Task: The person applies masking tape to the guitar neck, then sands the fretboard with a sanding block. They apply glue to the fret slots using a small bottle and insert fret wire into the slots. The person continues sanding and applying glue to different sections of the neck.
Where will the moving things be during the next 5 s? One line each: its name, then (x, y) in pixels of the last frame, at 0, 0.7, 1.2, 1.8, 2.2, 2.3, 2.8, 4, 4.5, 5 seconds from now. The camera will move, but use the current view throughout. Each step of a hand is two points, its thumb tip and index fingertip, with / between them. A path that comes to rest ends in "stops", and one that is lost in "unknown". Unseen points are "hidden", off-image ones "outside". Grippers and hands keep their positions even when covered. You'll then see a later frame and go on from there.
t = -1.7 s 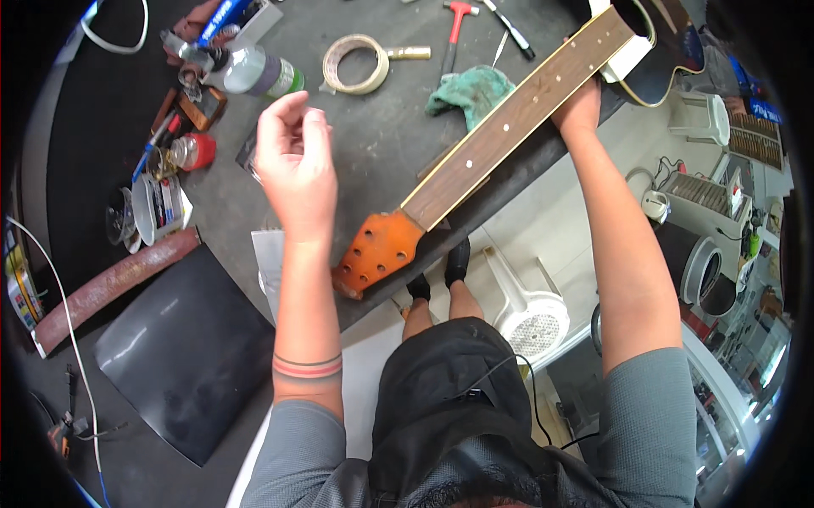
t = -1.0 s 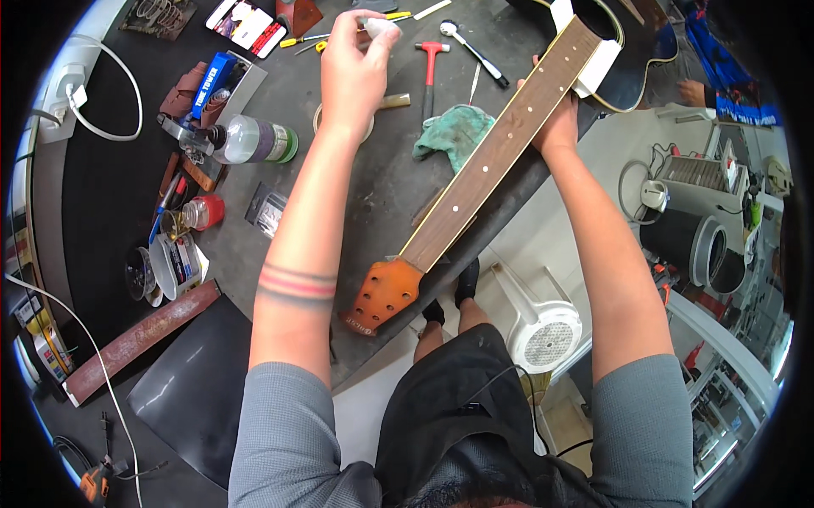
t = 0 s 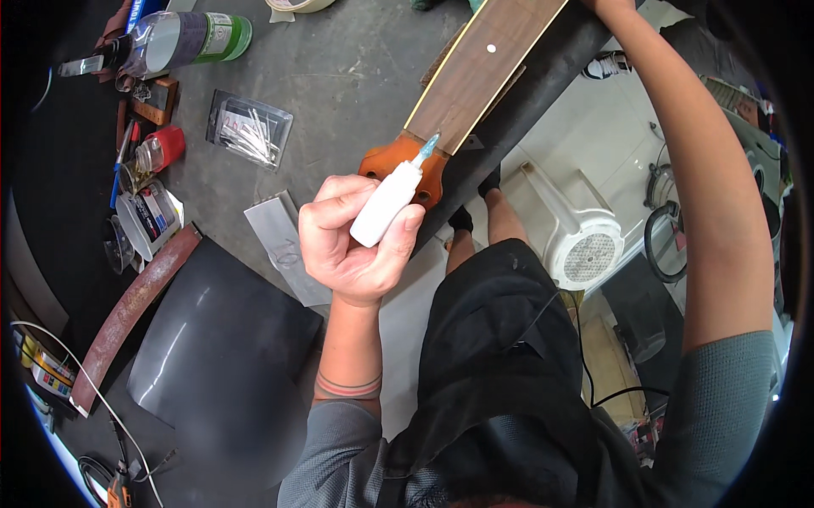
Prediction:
small white glue bottle with blue tip: (387, 203) (389, 193) (390, 192) (386, 206) (388, 200) (390, 200) (384, 212) (379, 221) (367, 214) (355, 206)
left hand: (423, 208)/(364, 195) (423, 194)/(369, 187) (422, 193)/(369, 188) (418, 206)/(364, 200) (422, 201)/(367, 196) (422, 201)/(368, 197) (414, 213)/(363, 207) (408, 223)/(357, 216) unknown

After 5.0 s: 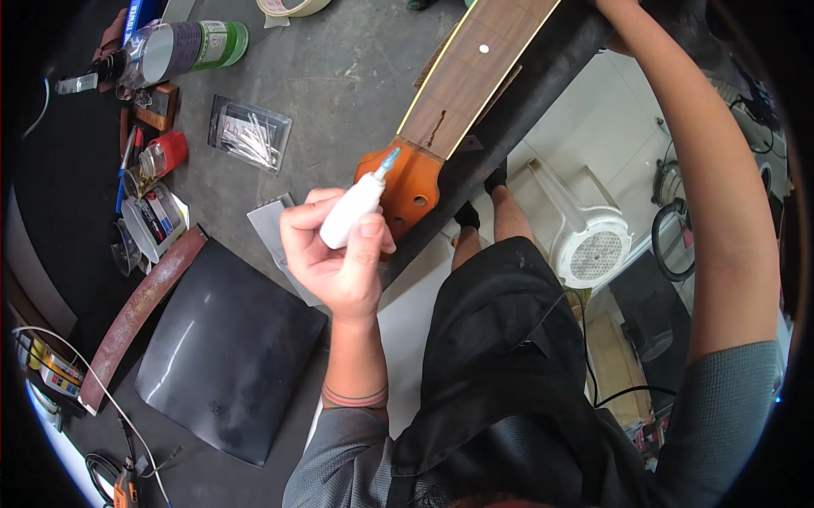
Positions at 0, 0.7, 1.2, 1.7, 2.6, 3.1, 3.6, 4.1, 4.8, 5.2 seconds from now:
small white glue bottle with blue tip: (352, 211) (340, 193) (263, 124) outside outside outside outside hidden hidden hidden
black acoustic guitar with orange headstock: hidden (457, 51) (463, 41) (482, 22) outside stops
left hand: (371, 214)/(337, 208) (343, 202)/(322, 176) (246, 143)/(244, 84) unknown

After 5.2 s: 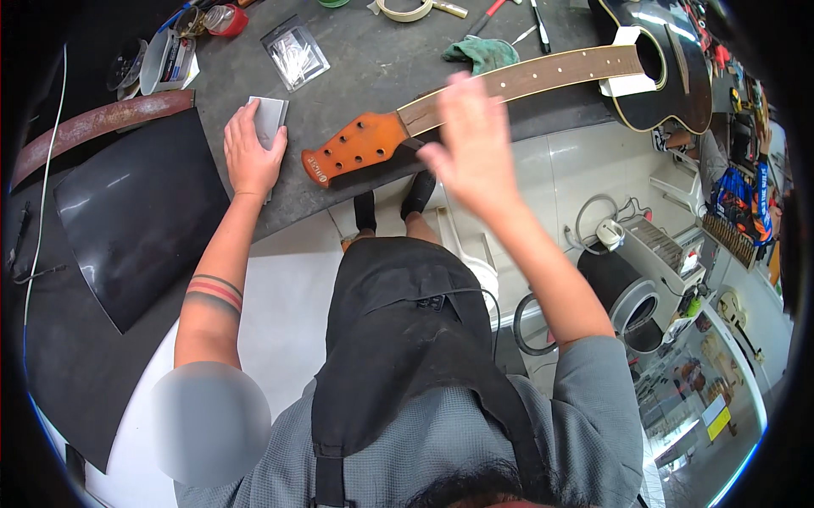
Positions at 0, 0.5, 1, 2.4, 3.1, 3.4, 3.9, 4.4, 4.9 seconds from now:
right hand: (426, 149)/(451, 87) (420, 147)/(440, 87) (405, 160)/(412, 100) (410, 164)/(418, 106) (441, 149)/(426, 108) (443, 150)/(421, 110) (426, 144)/(430, 95) (420, 149)/(434, 97) (420, 167)/(413, 122)

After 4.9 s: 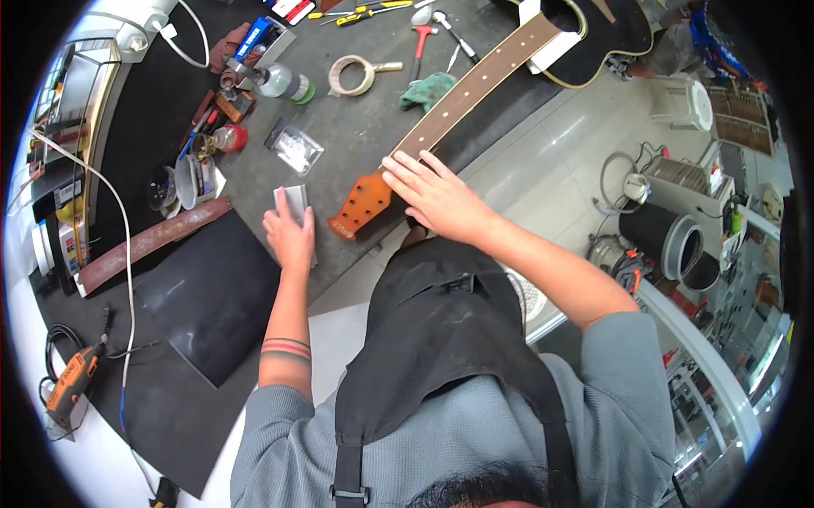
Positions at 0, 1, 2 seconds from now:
gray metal sanding block: (296, 213) (308, 211) (493, 80)
black acoustic guitar with orange headstock: (466, 94) (466, 94) (494, 56)
left hand: (310, 209)/(281, 187) (295, 171)/(320, 162) (487, 109)/(499, 65)
right hand: (417, 201)/(397, 170) (318, 221)/(330, 192) (536, 24)/(547, 17)

